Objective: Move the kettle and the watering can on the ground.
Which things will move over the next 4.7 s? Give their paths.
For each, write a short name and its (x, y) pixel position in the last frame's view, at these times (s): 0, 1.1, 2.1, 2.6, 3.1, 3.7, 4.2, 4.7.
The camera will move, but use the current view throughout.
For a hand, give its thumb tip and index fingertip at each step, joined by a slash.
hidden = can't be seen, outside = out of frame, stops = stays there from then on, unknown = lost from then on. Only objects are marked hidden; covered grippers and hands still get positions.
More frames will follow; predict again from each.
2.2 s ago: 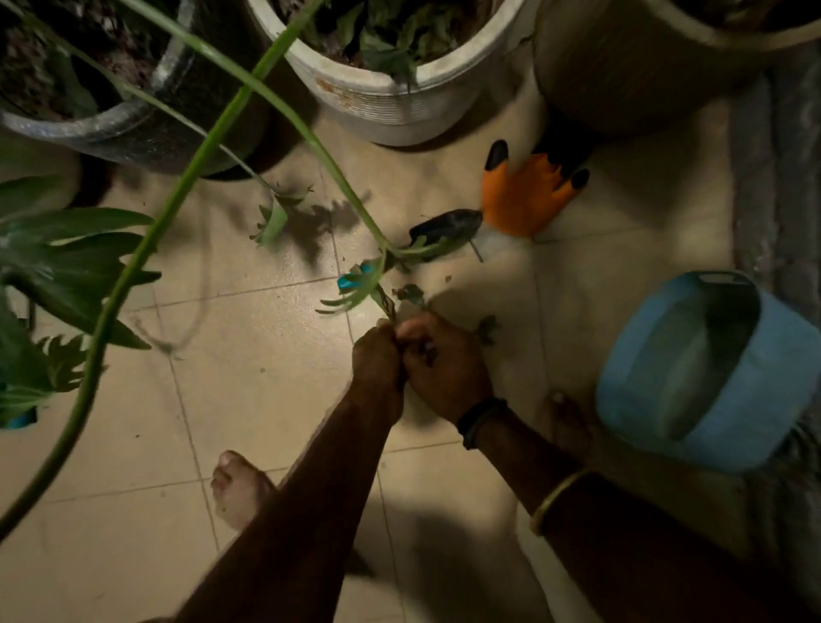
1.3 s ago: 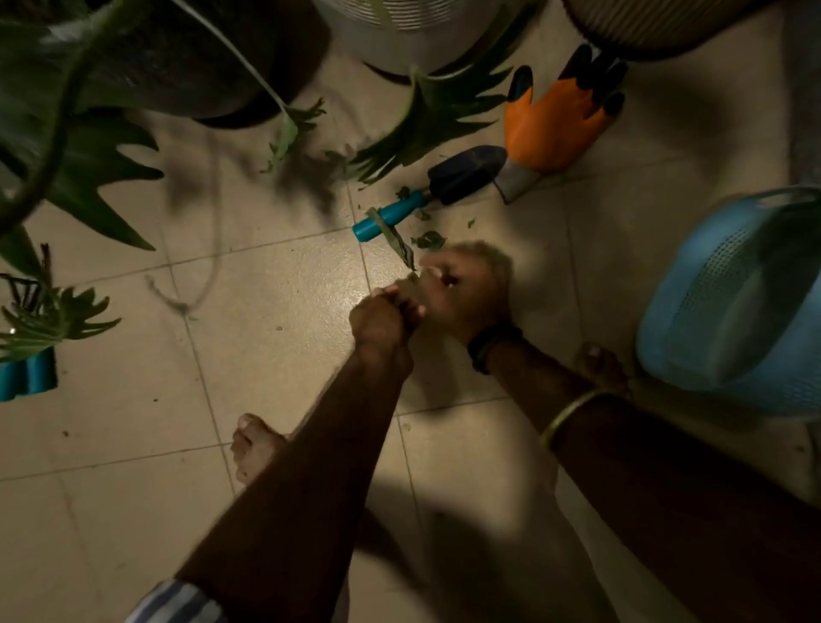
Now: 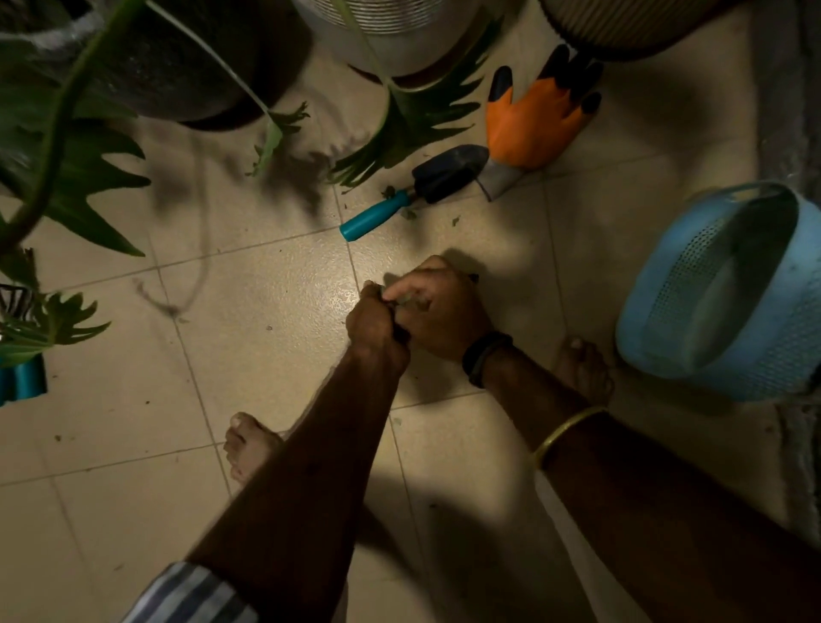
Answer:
bunch of green leaf scraps: (389, 298) (364, 328) (364, 291) (352, 286) (339, 281) (77, 493) hidden hidden
left hand: (380, 284)/(399, 287) (365, 324)/(379, 316) (358, 283)/(368, 282) unknown
right hand: (400, 302)/(395, 302) (370, 336)/(367, 338) (413, 212)/(408, 201) unknown

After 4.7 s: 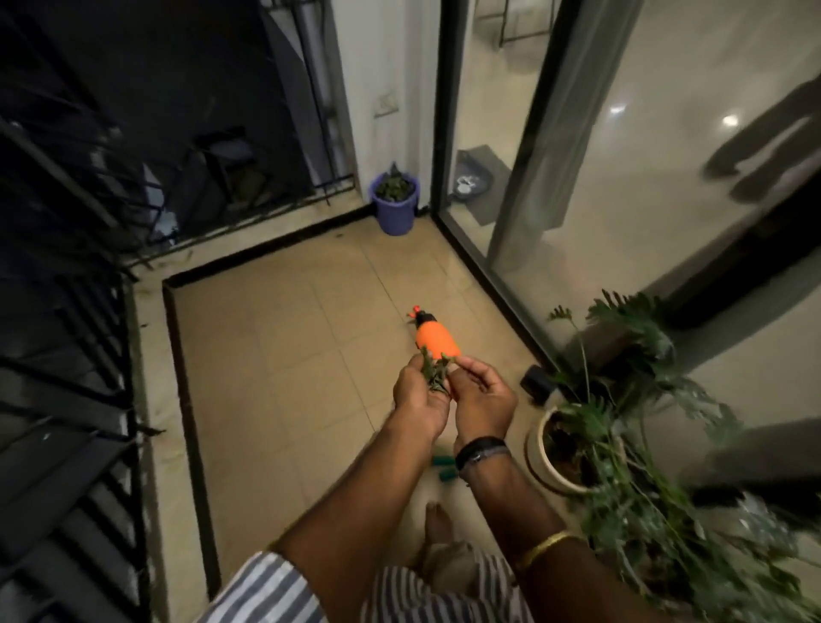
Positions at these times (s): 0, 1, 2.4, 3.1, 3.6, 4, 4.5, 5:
bunch of green leaf scraps: (435, 371) (348, 116) hidden hidden hidden hidden hidden hidden
small dark leaf scrap: hidden hidden (336, 176) (336, 227) hidden hidden hidden hidden
left hand: (425, 359)/(437, 362) (345, 109)/(354, 114) (352, 169)/(359, 172) (317, 221)/(319, 221) (347, 180)/(353, 186) (374, 145)/(380, 153) (383, 75)/(389, 80) (409, 92)/(414, 98)
right hand: (449, 375)/(456, 364) (356, 113)/(356, 103) (369, 174)/(369, 172) (336, 231)/(337, 235) (365, 189)/(364, 185) (400, 157)/(398, 159) (388, 86)/(387, 84) (402, 100)/(407, 100)

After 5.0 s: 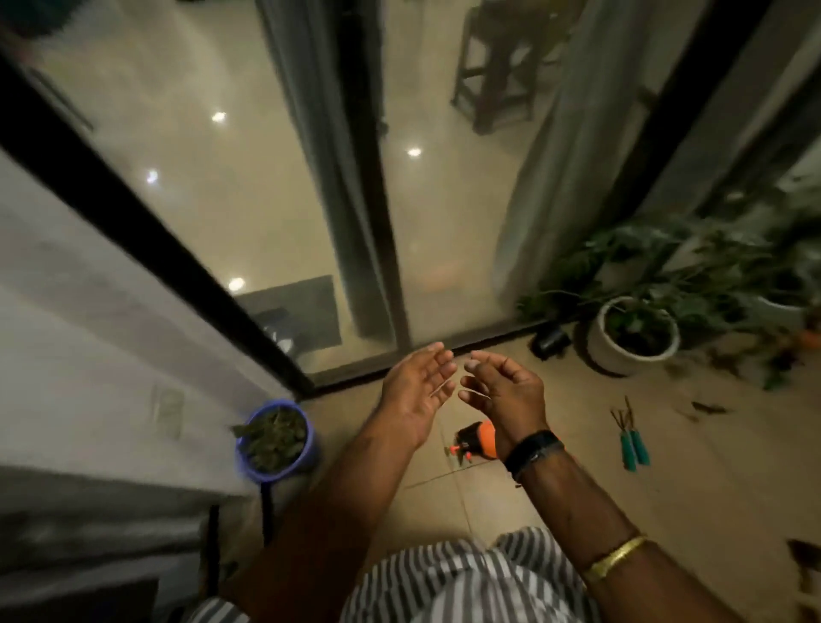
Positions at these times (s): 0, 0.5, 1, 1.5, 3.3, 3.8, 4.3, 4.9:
left hand: (438, 351)/(446, 348) (810, 392)/(817, 394) outside outside unknown
right hand: (469, 367)/(467, 359) outside outside outside unknown

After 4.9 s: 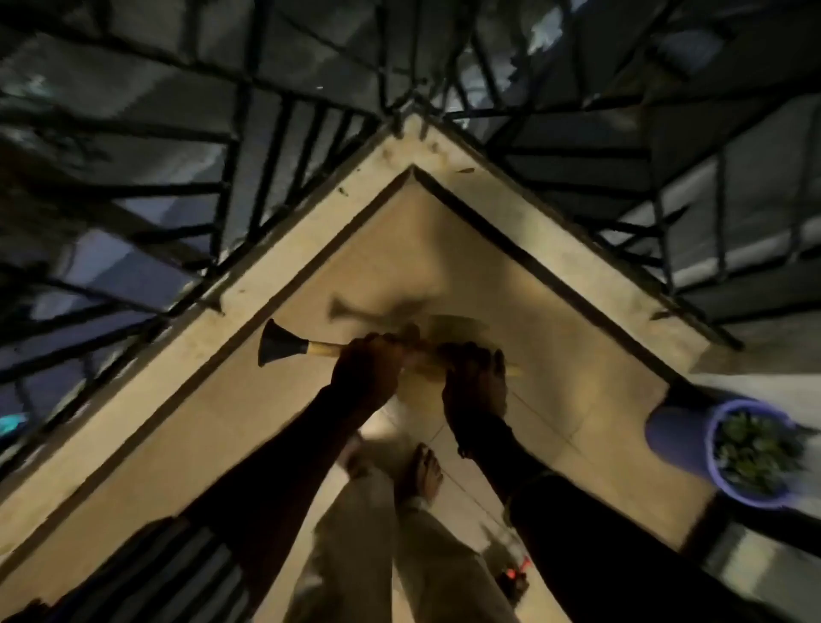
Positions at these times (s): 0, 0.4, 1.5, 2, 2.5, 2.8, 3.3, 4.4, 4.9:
beige watering can: (439, 360) (522, 327) (574, 316) (575, 323) stops
left hand: (395, 357)/(386, 370) (514, 300)/(510, 299) (584, 287)/(583, 278) unknown
right hand: (454, 386)/(441, 361) (561, 339)/(547, 311) unknown

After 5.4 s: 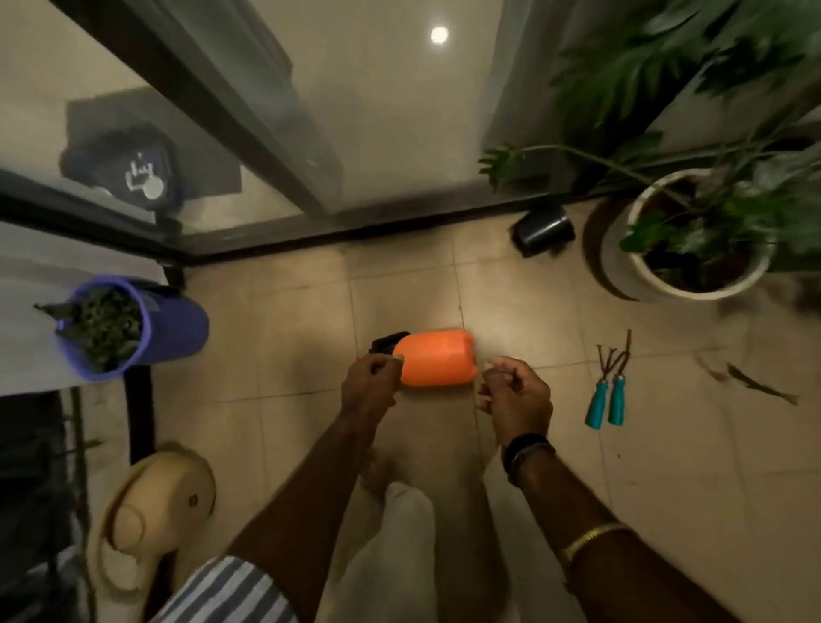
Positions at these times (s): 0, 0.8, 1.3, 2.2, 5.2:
orange pump spray bottle: (430, 358) (427, 367) (319, 391) outside hidden
left hand: (402, 359)/(401, 369) (382, 355)/(355, 359) (242, 410)/(156, 449) outside outside
right hand: (490, 369)/(490, 360) (443, 342)/(456, 341) (340, 392)/(347, 385) outside outside

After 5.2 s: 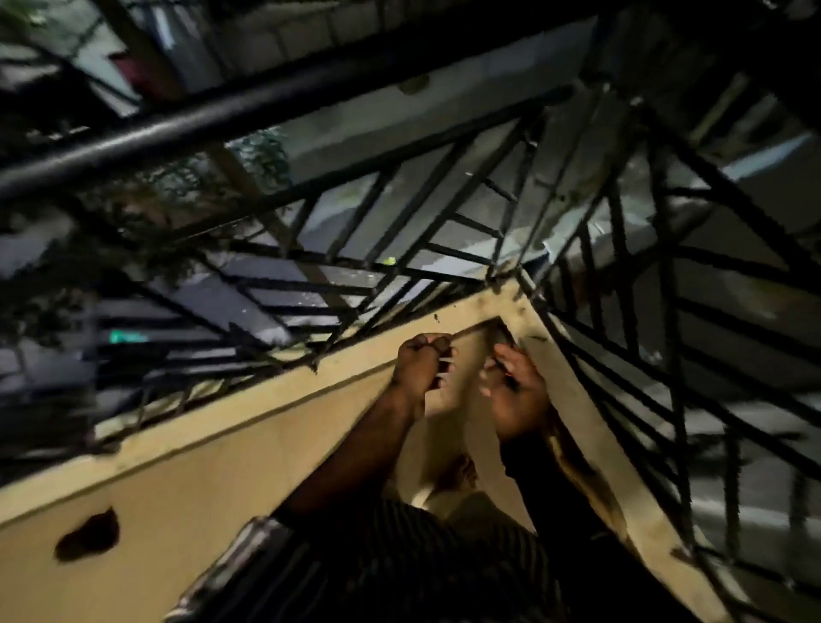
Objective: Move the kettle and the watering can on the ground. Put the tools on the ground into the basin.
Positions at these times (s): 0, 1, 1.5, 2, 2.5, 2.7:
left hand: (446, 343)/(455, 344) outside outside outside outside outside
right hand: (488, 365)/(491, 346) outside outside outside outside outside

